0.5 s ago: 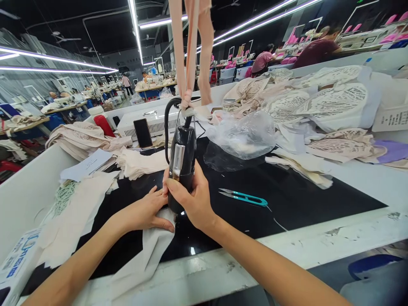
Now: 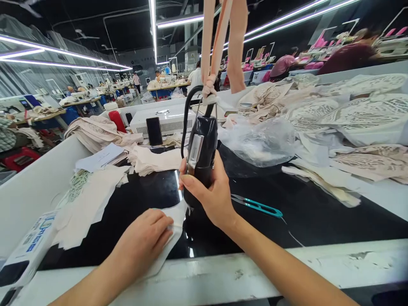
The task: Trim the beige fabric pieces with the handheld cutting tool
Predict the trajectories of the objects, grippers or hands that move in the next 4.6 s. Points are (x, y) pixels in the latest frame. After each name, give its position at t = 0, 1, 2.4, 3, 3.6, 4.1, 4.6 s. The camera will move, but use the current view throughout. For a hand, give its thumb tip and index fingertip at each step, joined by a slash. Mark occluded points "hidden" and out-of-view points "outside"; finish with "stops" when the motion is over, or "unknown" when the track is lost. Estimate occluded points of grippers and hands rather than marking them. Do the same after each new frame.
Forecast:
black handheld cutting tool: (200, 158) (235, 170) (211, 148) (215, 153) (218, 155) (213, 160) (252, 164)
beige fabric piece: (159, 247) (150, 252) (160, 252) (158, 254) (156, 254) (157, 257) (164, 250)
left hand: (167, 226)/(172, 224) (165, 210)/(174, 209) (165, 218)/(175, 215) (162, 219)/(174, 216) (171, 225)/(178, 223) (167, 229)/(178, 225) (175, 231)/(184, 227)
right hand: (176, 174)/(190, 161) (188, 186)/(199, 170) (165, 163)/(174, 151) (168, 165)/(177, 155) (174, 167)/(186, 155) (172, 172)/(184, 165) (198, 178)/(210, 162)

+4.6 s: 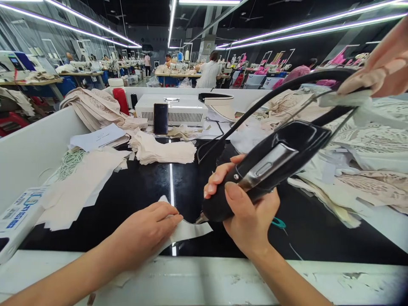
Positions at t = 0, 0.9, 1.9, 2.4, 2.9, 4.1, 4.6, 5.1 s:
black handheld cutting tool: (266, 170) (247, 172) (229, 169) (241, 156) (255, 142) stops
beige fabric piece: (159, 244) (146, 235) (146, 225) (151, 218) (158, 210) (161, 149) (167, 148) (167, 148)
left hand: (173, 226)/(183, 223) (174, 235)/(187, 235) (181, 231)/(185, 232) (184, 210)/(181, 208) (168, 162)/(173, 159) (145, 142)/(142, 139) (104, 158)/(101, 154) (111, 154)/(107, 150)
right hand: (223, 179)/(234, 162) (208, 182)/(228, 173) (194, 171)/(205, 160) unknown

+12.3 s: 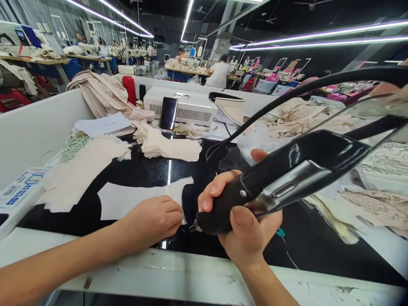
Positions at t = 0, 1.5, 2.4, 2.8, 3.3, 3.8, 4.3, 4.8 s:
black handheld cutting tool: (280, 180) (273, 172) (269, 172) (270, 172) (268, 173) (265, 174) stops
left hand: (181, 220)/(178, 228) (178, 217)/(182, 224) (181, 214)/(179, 216) (180, 212)/(182, 217) (175, 215)/(180, 220) (173, 216)/(179, 221) stops
right hand: (233, 202)/(252, 150) (221, 192)/(251, 152) (218, 189)/(249, 153) (219, 188)/(244, 159) (220, 188)/(244, 161) (219, 188)/(239, 170) (218, 185)/(236, 172) (219, 183)/(238, 169)

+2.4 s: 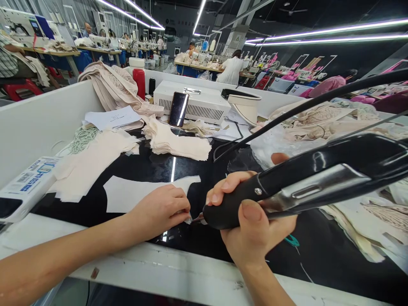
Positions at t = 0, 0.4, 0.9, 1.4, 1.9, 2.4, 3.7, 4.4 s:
black handheld cutting tool: (307, 180) (309, 181) (307, 182) (300, 182) (295, 184) (295, 181) (303, 201) (329, 174)
beige fabric piece: (147, 195) (146, 195) (146, 194) (146, 193) (145, 192) (145, 191) (150, 196) (146, 207)
left hand: (188, 214)/(185, 216) (187, 211)/(189, 216) (181, 214)/(186, 219) (179, 215)/(185, 221) (177, 214)/(185, 219) (177, 215)/(186, 220) (178, 220)/(189, 228) (197, 220)/(204, 218)
right hand: (239, 194)/(277, 156) (240, 194)/(270, 162) (242, 194)/(270, 165) (240, 193)/(262, 174) (238, 190)/(258, 176) (240, 187)/(260, 173) (241, 207)/(262, 182) (263, 170)/(292, 171)

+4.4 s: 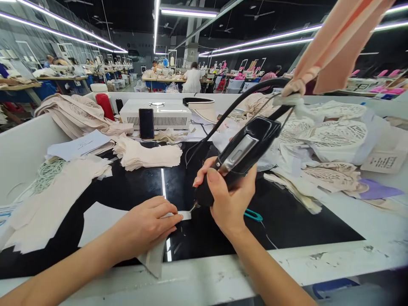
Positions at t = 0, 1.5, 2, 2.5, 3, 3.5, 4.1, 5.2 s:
black handheld cutting tool: (237, 159) (236, 166) (232, 161) (234, 164) (234, 165) (235, 167) (237, 167) (223, 166)
left hand: (175, 225)/(183, 221) (179, 225)/(186, 221) (178, 225)/(187, 220) (169, 217)/(176, 218) (172, 220)/(170, 229) (167, 223)/(177, 227) (165, 229)/(177, 234) (166, 231)/(182, 231)
right hand: (203, 166)/(223, 161) (202, 173)/(222, 166) (199, 168)/(219, 161) (198, 172)/(222, 164) (198, 173)/(222, 163) (198, 174)/(222, 161) (199, 174)/(222, 167) (188, 177)/(208, 167)

